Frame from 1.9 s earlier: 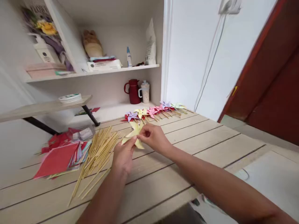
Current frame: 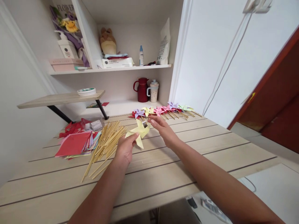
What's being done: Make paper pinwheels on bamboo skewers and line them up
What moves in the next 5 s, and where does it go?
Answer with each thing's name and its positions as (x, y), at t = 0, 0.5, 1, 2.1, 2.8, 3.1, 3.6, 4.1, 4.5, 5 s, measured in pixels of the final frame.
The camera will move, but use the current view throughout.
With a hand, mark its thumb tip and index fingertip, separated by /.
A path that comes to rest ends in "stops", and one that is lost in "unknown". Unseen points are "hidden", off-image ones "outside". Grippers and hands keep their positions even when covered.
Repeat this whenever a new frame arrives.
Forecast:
left hand: (140, 133)/(136, 130) (138, 134)/(136, 131) (142, 134)/(139, 131) (146, 134)/(142, 131) (146, 134)/(144, 132) (147, 135)/(145, 134) (145, 133)/(143, 134) (141, 131)/(138, 132) stops
right hand: (150, 120)/(148, 117) (144, 130)/(145, 127) (143, 131)/(146, 117) (143, 134)/(148, 136) (146, 133)/(150, 133) (145, 134)/(150, 135) (143, 134)/(149, 134) (144, 130)/(147, 123) (144, 128)/(143, 129) (141, 131)/(143, 133)

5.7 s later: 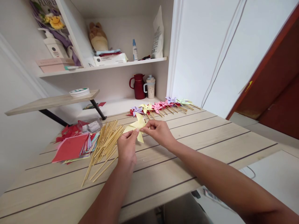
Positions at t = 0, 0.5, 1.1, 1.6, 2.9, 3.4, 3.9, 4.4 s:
right hand: (140, 128)/(148, 132) (141, 130)/(147, 133) (141, 131)/(147, 133) (149, 115)/(147, 113) (142, 130)/(146, 131) (142, 129)/(147, 130) (144, 129)/(147, 129) (143, 131)/(146, 131)

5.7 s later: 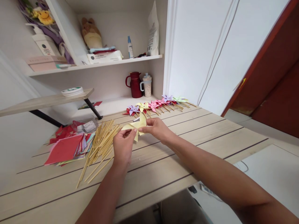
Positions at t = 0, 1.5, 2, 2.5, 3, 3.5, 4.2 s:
yellow paper pinwheel: (137, 127) (139, 128) (136, 126) (131, 127) (121, 126) stops
left hand: (137, 128)/(135, 127) (137, 130)/(139, 130) (134, 128)/(134, 125) (130, 128)/(129, 125) (120, 128)/(119, 126) stops
right hand: (139, 129)/(140, 130) (140, 131)/(140, 131) (142, 119)/(140, 117) (149, 111)/(148, 110) (143, 124)/(143, 125) (139, 126)/(139, 127) (140, 122)/(144, 124)

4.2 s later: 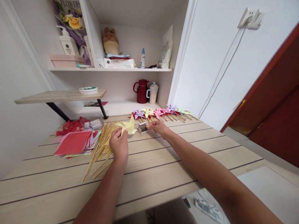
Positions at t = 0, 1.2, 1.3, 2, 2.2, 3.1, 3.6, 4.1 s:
yellow paper pinwheel: (128, 128) (130, 128) (130, 128) (133, 129) (133, 129) (133, 128) (134, 129) hidden
left hand: (127, 129)/(127, 128) (130, 130)/(129, 129) (130, 130)/(130, 130) (132, 131)/(131, 130) (131, 131)/(131, 130) (132, 131)/(132, 129) (133, 131)/(132, 132) unknown
right hand: (146, 126)/(149, 129) (149, 134)/(148, 136) (147, 134)/(149, 138) (149, 139)/(146, 139) (149, 138)/(147, 138) (145, 134)/(149, 139) (148, 140)/(147, 140) (146, 141)/(146, 139)

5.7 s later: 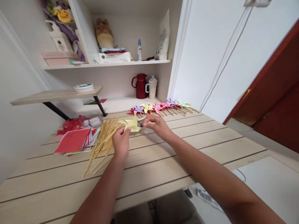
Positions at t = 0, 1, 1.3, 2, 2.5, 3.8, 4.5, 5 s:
left hand: (131, 127)/(131, 127) (134, 128)/(135, 128) (128, 128)/(129, 129) (133, 128)/(134, 127) (135, 127)/(136, 126) stops
right hand: (143, 125)/(144, 126) (140, 127)/(142, 127) (138, 128)/(141, 129) (137, 130)/(139, 132) (139, 128)/(141, 129) (138, 126)/(140, 127) (138, 125)/(141, 126) (137, 127)/(138, 125)

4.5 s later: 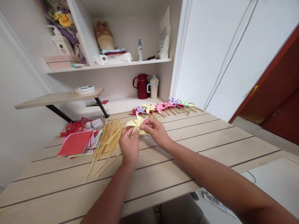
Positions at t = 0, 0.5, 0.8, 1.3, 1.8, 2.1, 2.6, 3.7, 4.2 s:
right hand: (140, 126)/(143, 127) (140, 128)/(140, 127) (140, 127)/(142, 122) (139, 129)/(139, 119) (140, 127)/(142, 128) (140, 127)/(144, 129) (140, 128)/(140, 126) (140, 127)/(143, 127) (140, 126)/(142, 128)

